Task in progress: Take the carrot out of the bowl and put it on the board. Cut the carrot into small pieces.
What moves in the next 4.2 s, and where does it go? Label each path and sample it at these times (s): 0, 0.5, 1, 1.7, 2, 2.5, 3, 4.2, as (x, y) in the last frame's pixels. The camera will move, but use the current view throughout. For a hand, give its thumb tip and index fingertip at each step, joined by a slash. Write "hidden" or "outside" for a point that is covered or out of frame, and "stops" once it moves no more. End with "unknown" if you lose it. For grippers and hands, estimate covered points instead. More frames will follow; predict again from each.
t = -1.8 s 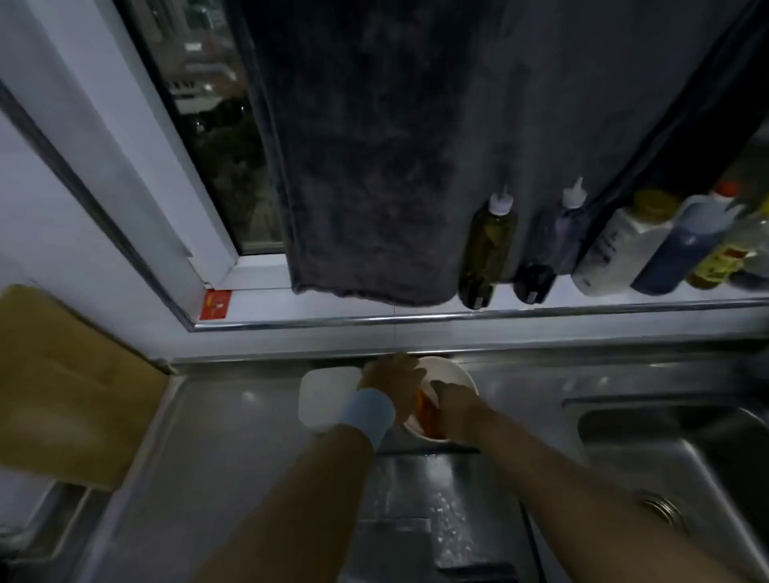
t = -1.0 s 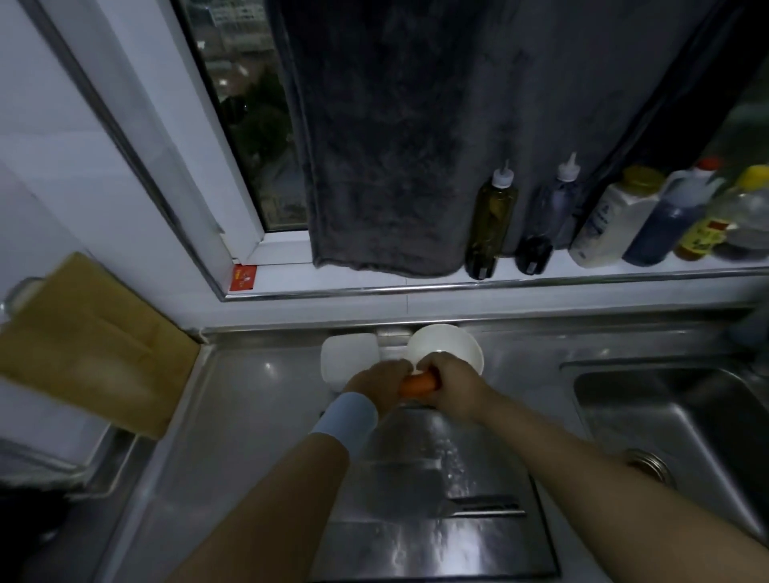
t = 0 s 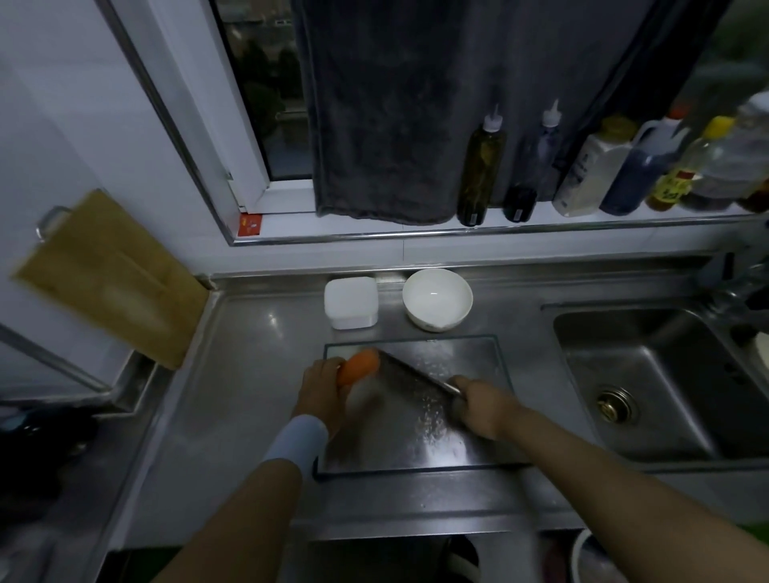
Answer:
orange carrot: (357, 368) (390, 391) (397, 383) (394, 387) (395, 386) (394, 382) (392, 381) hidden
steel cleaver: (417, 377) (408, 366) (403, 368) (389, 374) (397, 375) (395, 366) (391, 366) (425, 343)
left hand: (347, 381)/(347, 364) (383, 401)/(375, 390) (396, 392)/(400, 375) (393, 387)/(393, 368) (392, 388)/(394, 370) (394, 382)/(393, 374) (390, 384)/(393, 373) (412, 363)/(401, 350)
right hand: (453, 404)/(448, 389) (434, 393)/(429, 395) (431, 395)/(422, 389) (430, 397)/(418, 387) (439, 398)/(426, 391) (433, 386)/(428, 387) (418, 381)/(419, 385) (450, 356)/(448, 369)

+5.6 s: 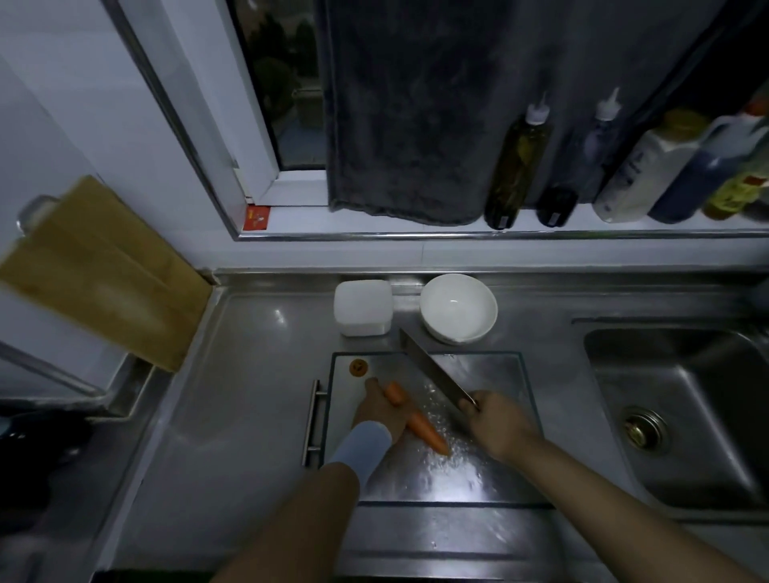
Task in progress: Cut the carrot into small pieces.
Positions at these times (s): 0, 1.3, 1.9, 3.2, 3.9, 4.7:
orange carrot: (417, 420) (420, 404) (426, 403) (422, 400) (424, 401) (417, 401)
steel cleaver: (435, 371) (426, 383) (423, 387) (416, 382) (419, 384) (421, 390)
left hand: (414, 397)/(379, 378) (409, 420)/(402, 408) (418, 416)/(415, 402) (412, 411)/(416, 399) (415, 409)/(415, 397) (413, 411)/(405, 392)
right hand: (463, 400)/(463, 415) (454, 410)/(455, 426) (456, 424)/(454, 429) (440, 417)/(439, 417) (438, 424)/(442, 425) (446, 432)/(446, 441)

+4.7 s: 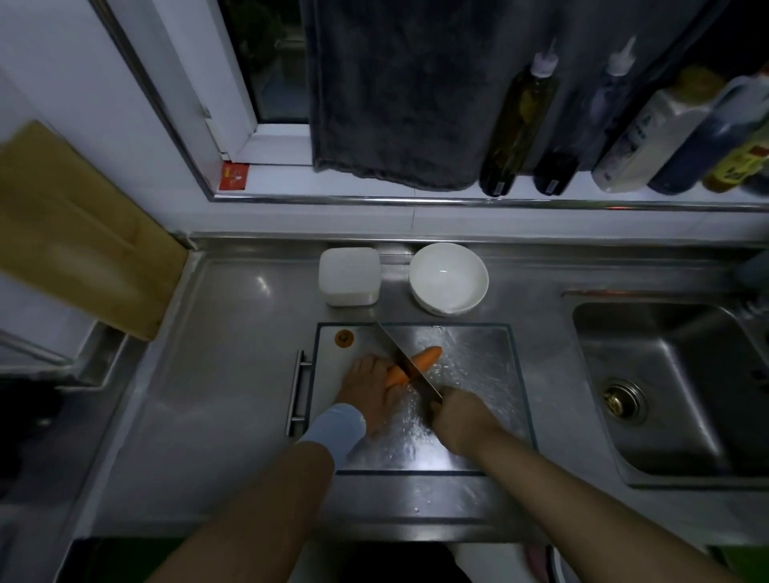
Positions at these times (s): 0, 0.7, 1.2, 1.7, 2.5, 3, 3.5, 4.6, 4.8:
orange carrot: (402, 373) (368, 388) (372, 385) (375, 401) (371, 401) (372, 399) (370, 401) (353, 397) (339, 390)
steel cleaver: (407, 362) (386, 374) (378, 372) (361, 373) (366, 369) (358, 366) (350, 363) (364, 392) (360, 362)
left hand: (398, 383)/(391, 363) (370, 401)/(373, 380) (371, 395)/(375, 393) (365, 399)/(371, 404) (367, 398)/(372, 400) (362, 398)/(370, 396) (357, 395)/(367, 392) (358, 405)/(355, 399) (349, 401)/(346, 390)
right hand: (432, 404)/(431, 412) (411, 414)/(414, 422) (403, 409)/(409, 426) (405, 405)/(405, 416) (407, 406)/(421, 377) unknown

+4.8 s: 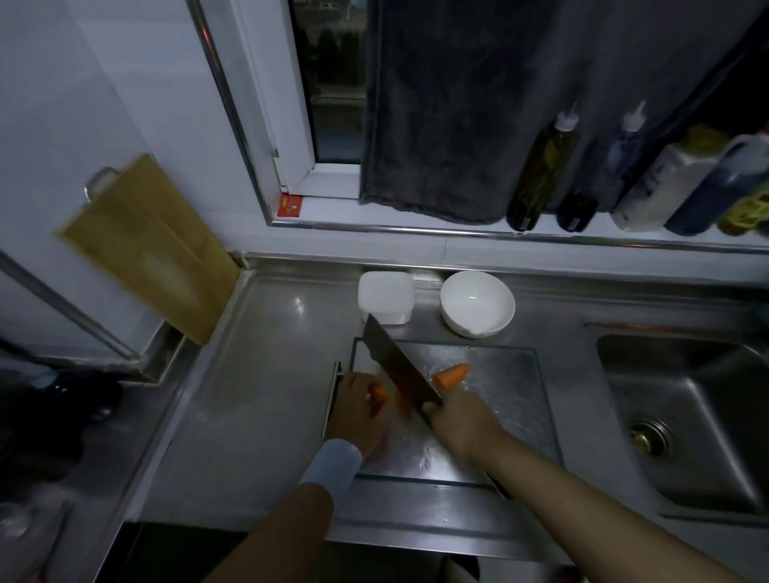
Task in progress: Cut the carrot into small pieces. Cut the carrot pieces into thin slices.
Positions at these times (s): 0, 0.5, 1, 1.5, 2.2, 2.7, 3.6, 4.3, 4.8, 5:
orange carrot: (377, 394) hidden hidden hidden (369, 372) stops
steel cleaver: (400, 367) (446, 328) (451, 326) (452, 329) (477, 333) (490, 355) (436, 376) (438, 386) stops
tapered carrot tip piece: (452, 376) (452, 376) (452, 376) (452, 376) (454, 371) (437, 390) (420, 416) stops
thick carrot half piece: (404, 403) (404, 403) (414, 358) stops
left hand: (387, 405)/(385, 393) (388, 370)/(394, 355) (424, 364)/(416, 358) (416, 353)/(404, 346) (458, 372)/(453, 352) (443, 392)/(445, 387) (423, 406)/(428, 406) (424, 408)/(430, 413) stops
right hand: (427, 402)/(434, 409) (468, 362)/(472, 376) (471, 359)/(477, 376) (472, 360)/(473, 371) (497, 369)/(499, 388) (511, 394)/(511, 411) (468, 408)/(475, 423) (475, 418)/(477, 424) (478, 419)/(479, 417) (477, 421)/(477, 417)

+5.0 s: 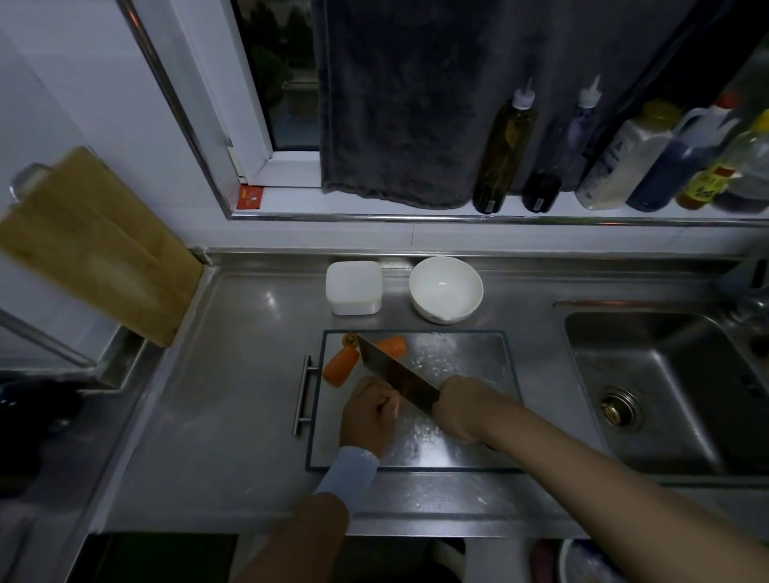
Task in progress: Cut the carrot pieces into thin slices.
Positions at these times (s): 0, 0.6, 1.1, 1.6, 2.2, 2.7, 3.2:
steel cleaver: (398, 374) (392, 379) (384, 377) (383, 377) (382, 379) (378, 379) (391, 380)
tapered carrot tip piece: (390, 405) (392, 406) (386, 404) (386, 400) (386, 401) (385, 401) (366, 386)
left hand: (391, 400)/(398, 405) (389, 404)/(397, 406) (386, 401)/(392, 405) (383, 414)/(383, 413) (382, 414)/(379, 411) (383, 414)/(378, 409) (372, 388)/(367, 403)
right hand: (441, 408)/(443, 403) (428, 412)/(434, 406) (417, 408)/(426, 410) (423, 415)/(423, 416) (417, 419)/(418, 421) (399, 421)/(405, 429) (419, 415)/(427, 427)

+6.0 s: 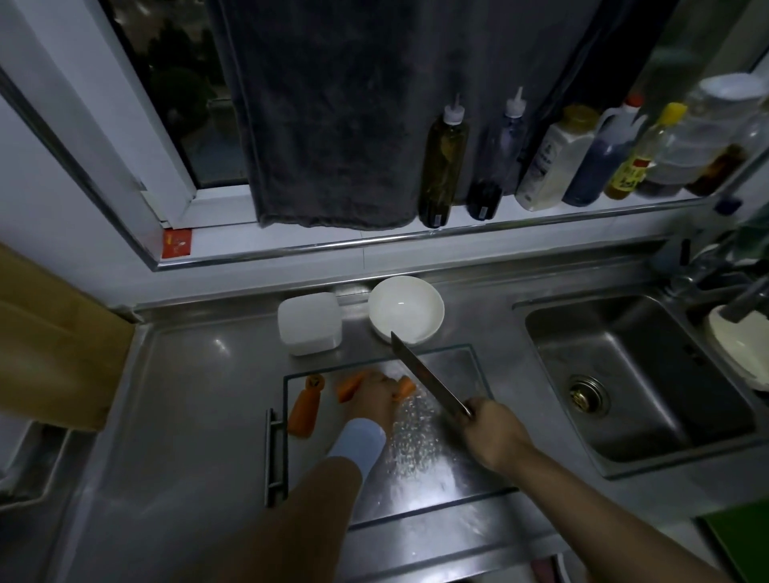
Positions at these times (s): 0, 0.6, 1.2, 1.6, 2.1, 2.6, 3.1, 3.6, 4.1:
steel cleaver: (429, 377) (398, 379) (409, 420) (415, 414) (402, 423) (393, 425) (396, 425) (401, 408) (394, 420)
tapered carrot tip piece: hidden (353, 440) (392, 450) (386, 450) (404, 445) (404, 448) (406, 452) (405, 449) (396, 446)
left hand: (390, 396)/(394, 391) (360, 436)/(345, 443) (381, 458)/(400, 450) (390, 441)/(387, 438) (402, 453)/(406, 446) (401, 484)/(409, 464) (400, 457)/(404, 453) (394, 453)/(406, 443) (394, 454)/(397, 445)
right hand: (458, 413)/(460, 421) (429, 406)/(444, 423) (441, 446)/(450, 454) (450, 438)/(467, 453) (431, 441)/(441, 452) (432, 447)/(437, 453) (449, 454)/(441, 458) (433, 428)/(436, 434) (432, 442)/(436, 444)

